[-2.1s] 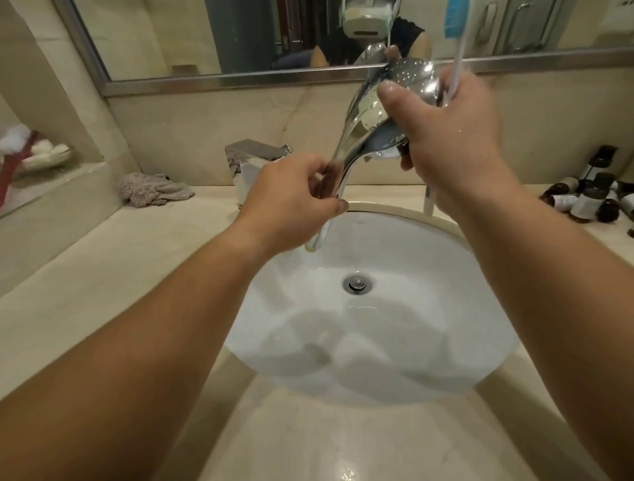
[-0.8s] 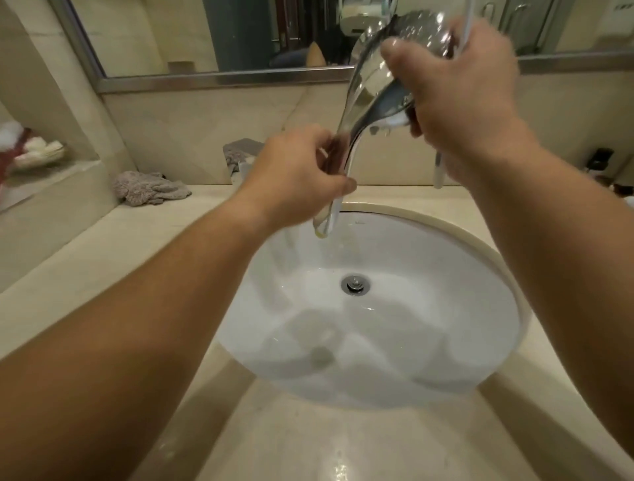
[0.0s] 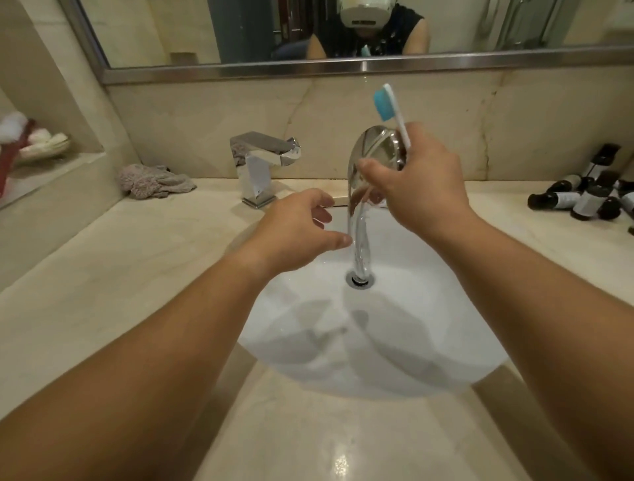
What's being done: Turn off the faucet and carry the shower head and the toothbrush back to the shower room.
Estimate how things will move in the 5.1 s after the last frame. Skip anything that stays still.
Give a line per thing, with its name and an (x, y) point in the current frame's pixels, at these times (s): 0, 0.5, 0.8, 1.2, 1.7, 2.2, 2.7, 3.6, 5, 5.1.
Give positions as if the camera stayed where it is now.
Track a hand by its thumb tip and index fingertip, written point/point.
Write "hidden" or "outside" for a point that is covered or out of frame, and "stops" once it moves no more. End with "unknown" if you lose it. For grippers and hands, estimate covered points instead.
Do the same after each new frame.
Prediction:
chrome handheld shower head: (363, 188) (353, 209) (357, 196) (362, 207) (352, 190) (386, 183) outside hidden hidden hidden
white toothbrush with blue bristles: (406, 142) (416, 165) (437, 144) (450, 172) (516, 196) (569, 251) hidden hidden hidden hidden
left hand: (354, 239)/(335, 201) (358, 255)/(352, 233) (362, 243)/(349, 228) (356, 250)/(349, 234) (347, 225)/(339, 216) (380, 196)/(386, 204) outside unknown
right hand: (366, 148)/(390, 147) (366, 167)/(393, 168) (376, 143)/(400, 146) (382, 171)/(411, 177) (460, 174)/(485, 195) (557, 246)/(531, 244) unknown

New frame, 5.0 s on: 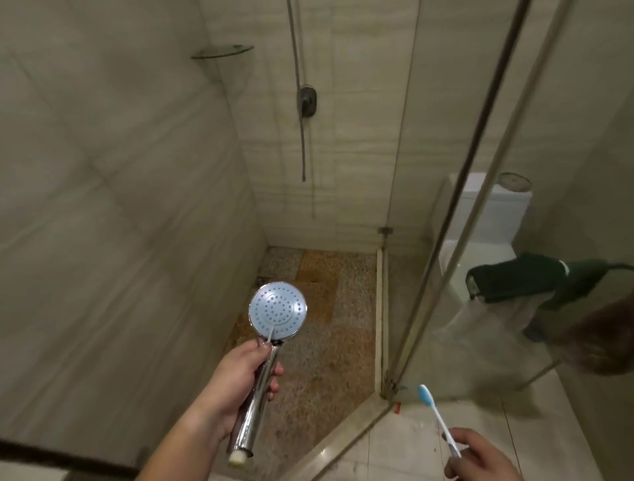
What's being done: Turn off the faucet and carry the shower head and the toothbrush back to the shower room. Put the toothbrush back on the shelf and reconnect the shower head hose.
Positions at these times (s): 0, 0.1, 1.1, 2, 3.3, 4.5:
chrome handheld shower head: (270, 343) (264, 329) (241, 156) (224, 119) (215, 110) (247, 126)
white toothbrush with blue bristles: (453, 446) (429, 383) (318, 183) (245, 47) (226, 39) hidden
flexible metal shower hose: (297, 74) (297, 74) (297, 74) (297, 74) (297, 74) (309, 105)
left hand: (270, 346)/(276, 354) (266, 333)/(271, 339) (240, 158)/(241, 160) (223, 119)/(226, 121) (215, 109)/(218, 111) (246, 127)/(249, 127)
right hand: (456, 471)/(442, 455) (432, 411)/(419, 394) (329, 213)/(326, 209) (253, 62)/(250, 59) (233, 42)/(229, 38) (295, 164)/(297, 168)

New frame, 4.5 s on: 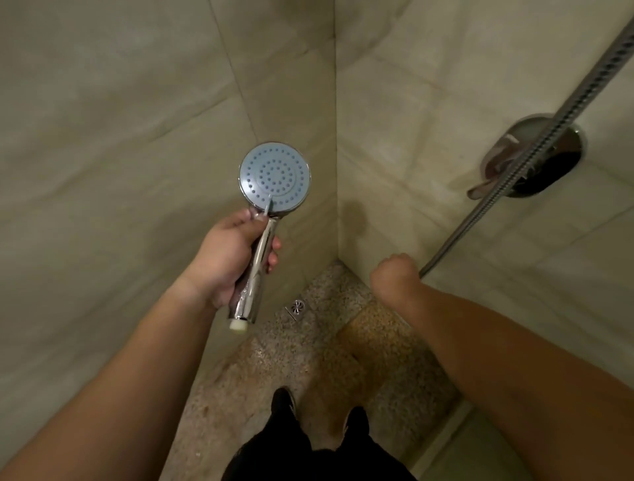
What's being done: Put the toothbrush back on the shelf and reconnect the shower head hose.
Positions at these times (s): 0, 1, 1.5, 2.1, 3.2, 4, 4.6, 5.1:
chrome handheld shower head: (267, 218) (131, 133) (121, 76) (112, 38) (106, 25) (105, 18) (114, 23) (109, 21)
flexible metal shower hose: (520, 167) (455, 331) (519, 301) (489, 193) (522, 221) (519, 243) (518, 212) (520, 223)
left hand: (267, 218)/(272, 223) (136, 139)/(147, 138) (130, 86)/(149, 82) (115, 49)/(132, 45) (112, 44)/(129, 45) stops
right hand: (383, 284)/(389, 282) (309, 242)/(305, 225) (304, 223)/(289, 199) (268, 208)/(271, 186) (260, 198)/(281, 175) (266, 185)/(279, 199) (268, 187)/(284, 203) (256, 187)/(278, 198)

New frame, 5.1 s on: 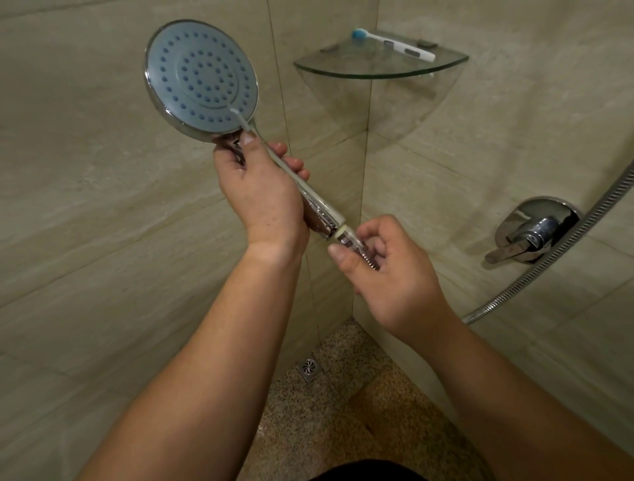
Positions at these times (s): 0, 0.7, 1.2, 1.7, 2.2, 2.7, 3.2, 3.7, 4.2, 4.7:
chrome handheld shower head: (248, 130) (251, 129) (254, 127) (256, 126) (261, 130) (264, 129) (270, 138) (274, 138) (272, 142) (268, 141)
flexible metal shower hose: (540, 268) (538, 264) (538, 265) (539, 265) (540, 263) (542, 269) (537, 263) (527, 274) (544, 278) (539, 267)
left hand: (246, 141)/(258, 141) (249, 140)/(262, 140) (252, 138)/(264, 140) (254, 137)/(268, 138) (259, 140)/(273, 141) (260, 139)/(276, 141) (264, 149)/(281, 150) stops
right hand: (337, 239)/(347, 249) (352, 227)/(352, 261) (345, 233)/(354, 257) (341, 238)/(348, 252) (344, 236)/(351, 257) (343, 242)/(358, 260) (343, 238)/(351, 273) (354, 235)/(348, 274) (338, 243)/(345, 275) (339, 256)/(355, 273)

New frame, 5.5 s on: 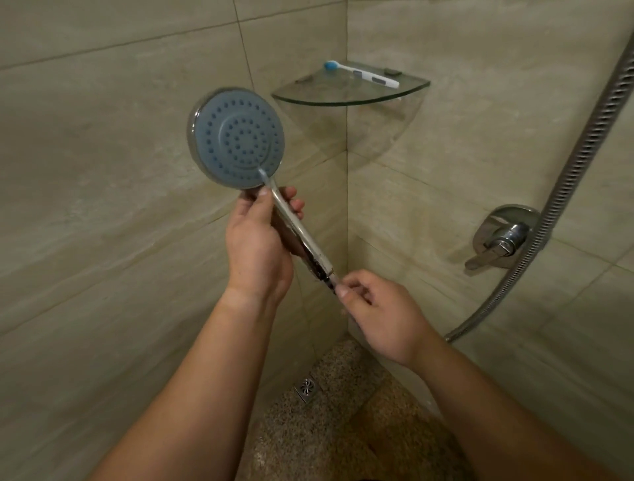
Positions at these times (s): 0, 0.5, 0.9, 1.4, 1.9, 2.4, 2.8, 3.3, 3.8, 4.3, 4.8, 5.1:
chrome handheld shower head: (266, 186) (299, 218) (324, 234) (290, 244) (279, 239) (269, 244) (268, 245) (272, 240) (276, 235) (316, 223) (343, 170) (358, 170)
flexible metal shower hose: (510, 281) (481, 241) (431, 205) (450, 203) (473, 218) (426, 207) (435, 210) (449, 216) (443, 210) (488, 207) (415, 324) (442, 339)
left hand: (266, 190)/(274, 185) (305, 228)/(302, 219) (333, 254)/(318, 236) (308, 262)/(289, 247) (295, 256)/(282, 240) (287, 260)/(272, 247) (286, 261)/(269, 249) (289, 257)/(274, 244) (292, 252)/(275, 238) (322, 236)/(321, 223) (343, 177)/(348, 164) (341, 194)/(337, 184)
right hand: (338, 286)/(336, 291) (450, 287)/(444, 297) (481, 282)/(483, 271) (468, 259)/(472, 258) (482, 254)/(476, 258) (484, 250)/(477, 257) (487, 249)/(475, 263) (484, 249)/(473, 262) (478, 254)/(471, 261) (371, 273)/(367, 264) (344, 224)/(355, 209) (383, 218)/(389, 200)

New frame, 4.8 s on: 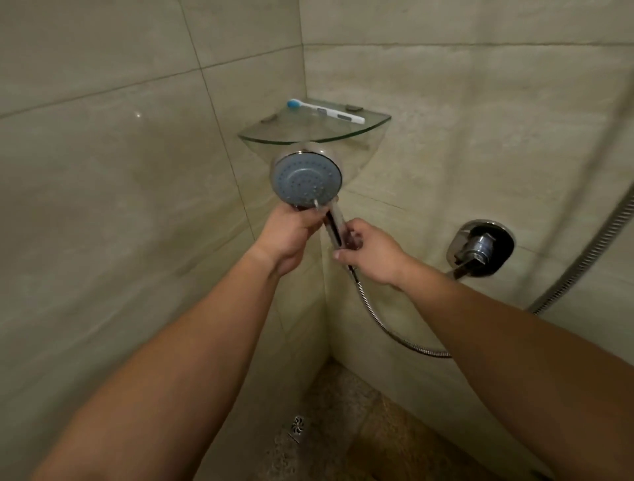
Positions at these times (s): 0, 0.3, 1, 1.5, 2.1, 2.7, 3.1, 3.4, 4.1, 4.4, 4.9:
chrome handheld shower head: (325, 205) (337, 202) (369, 212) (378, 171) outside outside outside outside outside outside hidden
flexible metal shower hose: (421, 350) (449, 360) (628, 334) (474, 388) (496, 286) (515, 216) (529, 225) (545, 219) (435, 99) (452, 34) outside
left hand: (326, 212)/(330, 199) (324, 228)/(317, 218) (292, 217)/(307, 223) (315, 173)/(325, 181) outside outside outside outside outside outside unknown
right hand: (332, 258)/(340, 241) (369, 246)/(372, 229) (395, 251)/(405, 244) (402, 220)/(420, 203) (435, 15)/(454, 12) outside outside outside outside outside unknown

